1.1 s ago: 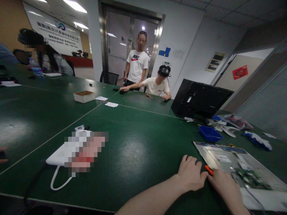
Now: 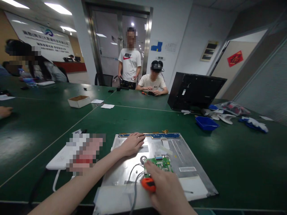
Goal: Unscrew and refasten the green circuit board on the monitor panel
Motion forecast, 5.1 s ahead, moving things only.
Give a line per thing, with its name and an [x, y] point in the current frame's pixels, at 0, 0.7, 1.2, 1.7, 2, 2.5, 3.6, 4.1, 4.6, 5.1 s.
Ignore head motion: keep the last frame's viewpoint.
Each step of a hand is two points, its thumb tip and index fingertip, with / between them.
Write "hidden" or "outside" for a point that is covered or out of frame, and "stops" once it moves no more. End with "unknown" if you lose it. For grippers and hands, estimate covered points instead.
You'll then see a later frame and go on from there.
orange-handled screwdriver: [149, 185] [187, 177] [174, 175] [168, 174] [169, 172] [179, 159] [177, 157] [175, 154] [164, 147] [145, 142]
silver monitor panel: [152, 167] [144, 164] [144, 165] [145, 164] [145, 164] [145, 164] [145, 164] [145, 164] [146, 162] [151, 158]
green circuit board: [161, 165] [149, 168] [148, 169] [148, 169] [148, 169] [148, 169] [148, 169] [148, 169] [150, 167] [156, 163]
left hand: [144, 142]/[146, 138] [140, 138]/[141, 136] [137, 134]/[137, 139] [131, 142]/[131, 145] [126, 150]/[129, 150] [126, 154]/[128, 157] [126, 169]/[128, 173] [129, 151]/[129, 153] [134, 147]/[135, 149] [140, 144]/[140, 145]
right hand: [150, 190]/[144, 164] [184, 174]/[182, 165] [176, 177]/[167, 164] [173, 176]/[161, 168] [174, 174]/[165, 168] [182, 161]/[175, 157] [173, 157]/[172, 158] [172, 155]/[173, 156] [163, 148]/[163, 150] [147, 146]/[146, 145]

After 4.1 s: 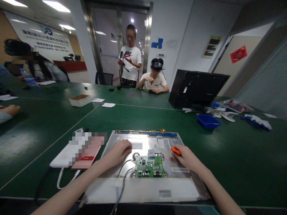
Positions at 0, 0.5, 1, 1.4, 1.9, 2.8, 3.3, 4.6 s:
orange-handled screwdriver: [177, 152] [165, 145] [146, 141] [155, 137] [174, 156] [172, 145] [172, 143] [183, 159]
silver monitor panel: [146, 162] [148, 160] [152, 157] stops
green circuit board: [149, 167] [152, 165] [157, 161] [158, 161] [157, 160] [155, 149] [155, 147] [160, 160]
left hand: [130, 149]/[131, 152] [136, 145]/[136, 147] [141, 143]/[141, 143] [141, 142]/[142, 143] [141, 145]/[141, 144] [142, 151]/[144, 151] [143, 151]/[144, 150] [147, 168]/[149, 153]
right hand: [174, 153]/[174, 154] [164, 147]/[164, 148] [148, 144]/[147, 143] [154, 140]/[153, 140] [168, 164]/[165, 154] [165, 148]/[169, 151] [164, 145]/[171, 149] [176, 165]/[173, 156]

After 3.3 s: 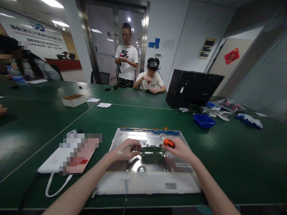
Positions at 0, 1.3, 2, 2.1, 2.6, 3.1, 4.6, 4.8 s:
orange-handled screwdriver: [170, 143] [180, 160] [175, 161] [177, 159] [195, 149] [188, 154] [164, 127] [163, 126]
green circuit board: [152, 148] [157, 161] [156, 161] stops
left hand: [140, 152]/[141, 151] [144, 170]/[146, 154] [144, 170]/[146, 154] [144, 169]/[146, 153] [143, 168]/[145, 153] [143, 167]/[146, 154] [137, 144]/[139, 144] [137, 141]/[138, 142]
right hand: [161, 146]/[168, 149] [173, 166]/[170, 157] [170, 170]/[164, 151] [171, 166]/[166, 150] [188, 139]/[177, 143] [184, 146]/[175, 155] [159, 128]/[161, 126] [158, 127]/[159, 126]

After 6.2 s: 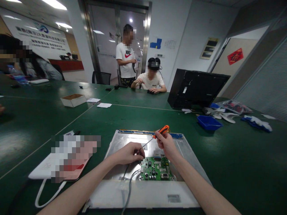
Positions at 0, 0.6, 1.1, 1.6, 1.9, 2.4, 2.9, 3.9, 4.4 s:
orange-handled screwdriver: [161, 131] [162, 131] [161, 131] [160, 131] [160, 132] [157, 136] [153, 138] stops
right hand: [156, 132]/[156, 134] [155, 132]/[156, 134] [155, 132]/[156, 129] [155, 133]/[161, 125] [154, 136]/[161, 126] [151, 141]/[158, 127] [148, 144]/[154, 129] [148, 147]/[153, 130] [148, 147]/[153, 130]

